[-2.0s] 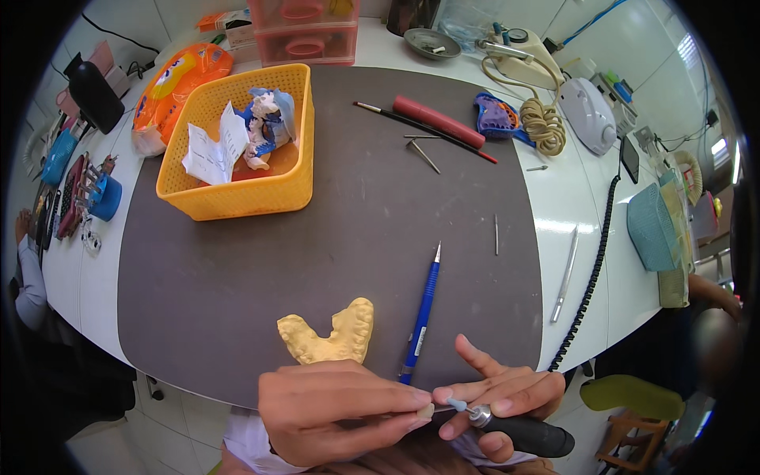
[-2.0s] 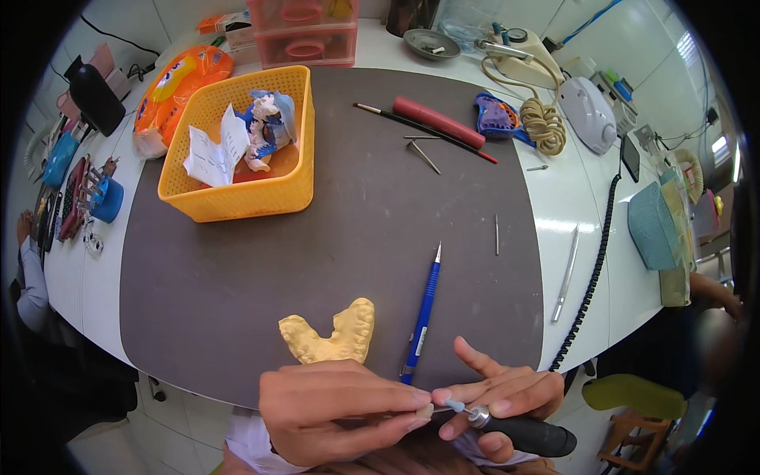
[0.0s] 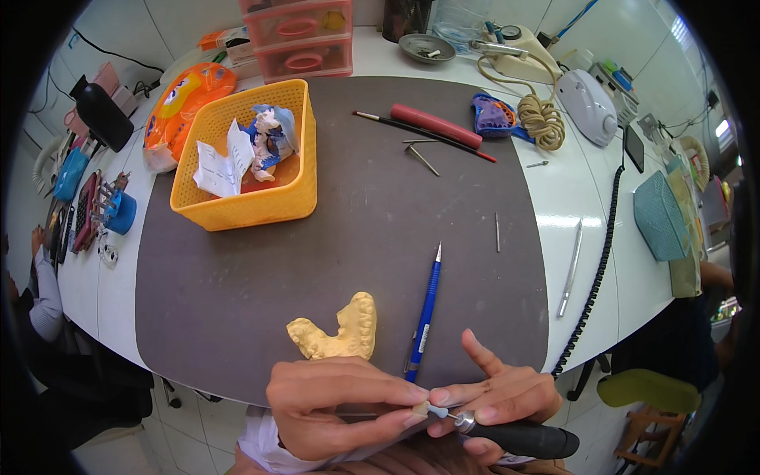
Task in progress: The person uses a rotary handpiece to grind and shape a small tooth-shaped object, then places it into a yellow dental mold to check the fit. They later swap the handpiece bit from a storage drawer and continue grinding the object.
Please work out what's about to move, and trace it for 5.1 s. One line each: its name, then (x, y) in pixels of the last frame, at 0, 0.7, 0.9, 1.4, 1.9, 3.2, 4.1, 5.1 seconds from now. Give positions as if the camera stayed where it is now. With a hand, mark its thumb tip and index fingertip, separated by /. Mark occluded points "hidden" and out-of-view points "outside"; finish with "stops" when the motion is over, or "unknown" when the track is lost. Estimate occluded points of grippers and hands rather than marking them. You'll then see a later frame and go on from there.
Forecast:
right hand: (465, 442)/(481, 412) (475, 459)/(492, 421) (476, 455)/(493, 421) (475, 453)/(494, 418) (470, 435)/(483, 409) (478, 449)/(493, 413) (467, 437)/(482, 409) (470, 446)/(484, 416)

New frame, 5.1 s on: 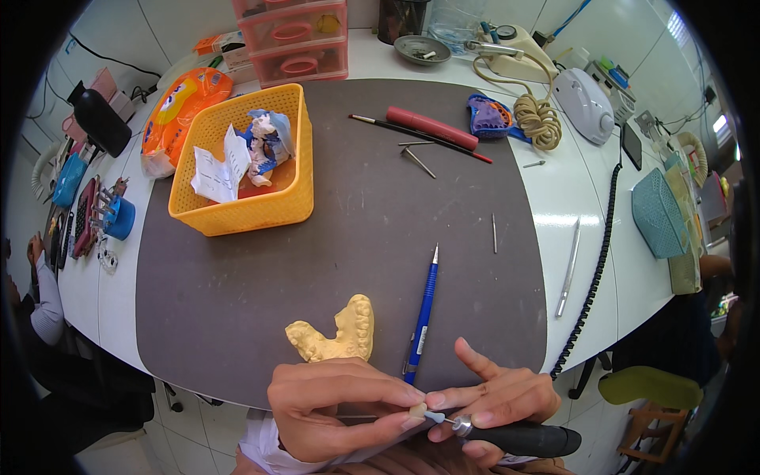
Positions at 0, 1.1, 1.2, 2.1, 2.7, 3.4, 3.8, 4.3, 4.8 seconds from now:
right hand: (469, 447)/(481, 417) (462, 442)/(475, 418) (462, 442)/(475, 418) (459, 443)/(475, 415) (460, 441)/(473, 415) (461, 443)/(477, 410) (497, 439)/(519, 392) (496, 443)/(512, 392) (494, 444)/(510, 389)

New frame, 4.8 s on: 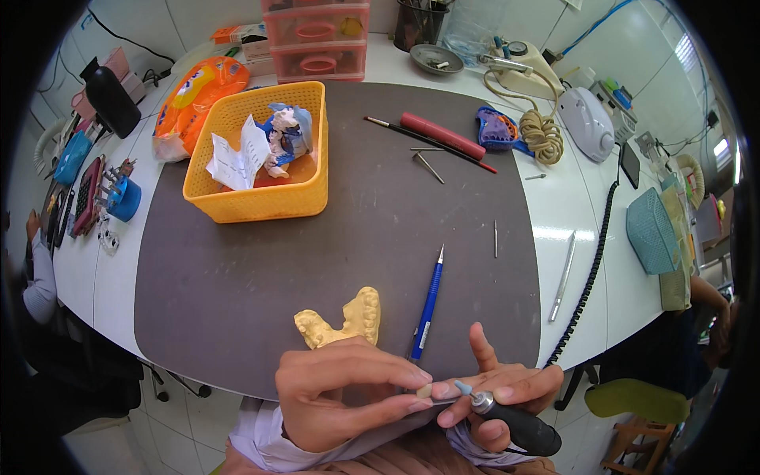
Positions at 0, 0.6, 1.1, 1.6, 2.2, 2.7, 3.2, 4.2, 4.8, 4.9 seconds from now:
black rotary handpiece: (518, 424) (522, 424) (517, 430) (515, 426) (537, 406) (525, 420) stops
small ivory tooth crown: (424, 391) (430, 388) (427, 392) (426, 389) (425, 386) (440, 380) (444, 374) (440, 391) stops
left hand: (422, 399)/(411, 378) (420, 396)/(425, 371) (417, 400)/(424, 371) (422, 393)/(420, 368) (420, 390)/(422, 366) (423, 385)/(434, 361) (427, 385)/(436, 356) (428, 396)/(440, 385) (432, 393)/(429, 388) (431, 394)/(430, 387)
right hand: (494, 433)/(508, 382) (493, 432)/(514, 385) (472, 434)/(495, 402) (463, 424)/(489, 394) (518, 411)/(532, 371) (487, 424)/(518, 380) (493, 427)/(514, 379) (482, 426)/(502, 390) (470, 428)/(493, 396) (472, 428)/(494, 395)

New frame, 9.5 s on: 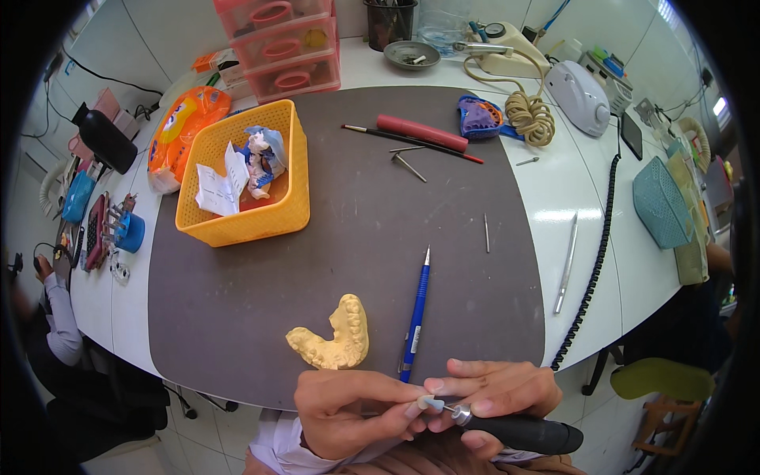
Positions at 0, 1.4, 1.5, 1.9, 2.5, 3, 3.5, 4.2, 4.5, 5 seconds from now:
right hand: (451, 439)/(475, 403) (448, 443)/(478, 414) (451, 443)/(480, 411) (452, 437)/(479, 404) (448, 439)/(474, 406) (447, 440)/(477, 406) (453, 444)/(480, 407) (448, 446)/(477, 414) (448, 445)/(479, 415) (482, 444)/(503, 411)

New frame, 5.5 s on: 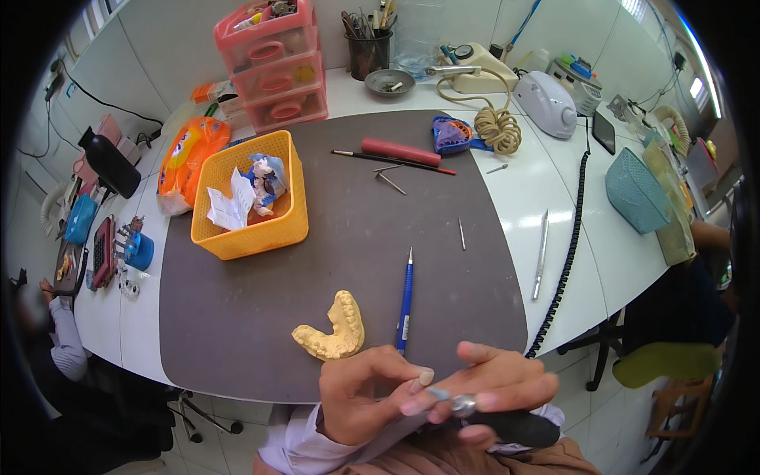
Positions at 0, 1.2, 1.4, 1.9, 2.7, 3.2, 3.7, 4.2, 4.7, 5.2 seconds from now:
black rotary handpiece: (508, 423) (496, 278) (495, 283) (503, 281) (493, 288) stops
small ivory tooth crown: (425, 376) (401, 385) (399, 416) (404, 423) (339, 451) (357, 453) (381, 457) (390, 462) (390, 459) (389, 454)
left hand: (418, 380)/(417, 370) (397, 391)/(397, 386) (393, 413)/(390, 411) (393, 423)/(390, 425) (340, 451)/(332, 442) (356, 454)/(347, 445) (379, 457)/(370, 452) (387, 461)/(371, 457) (383, 455)/(370, 454) (376, 449)/(364, 448)
right hand: (463, 428)/(491, 390) (501, 229)/(506, 217) (507, 233)/(501, 220) (526, 245)/(504, 213) (637, 326)/(652, 294) (633, 336)/(650, 304) (628, 346)/(647, 316) (577, 405)/(603, 377) (398, 341)/(386, 317) (389, 341)/(377, 319)

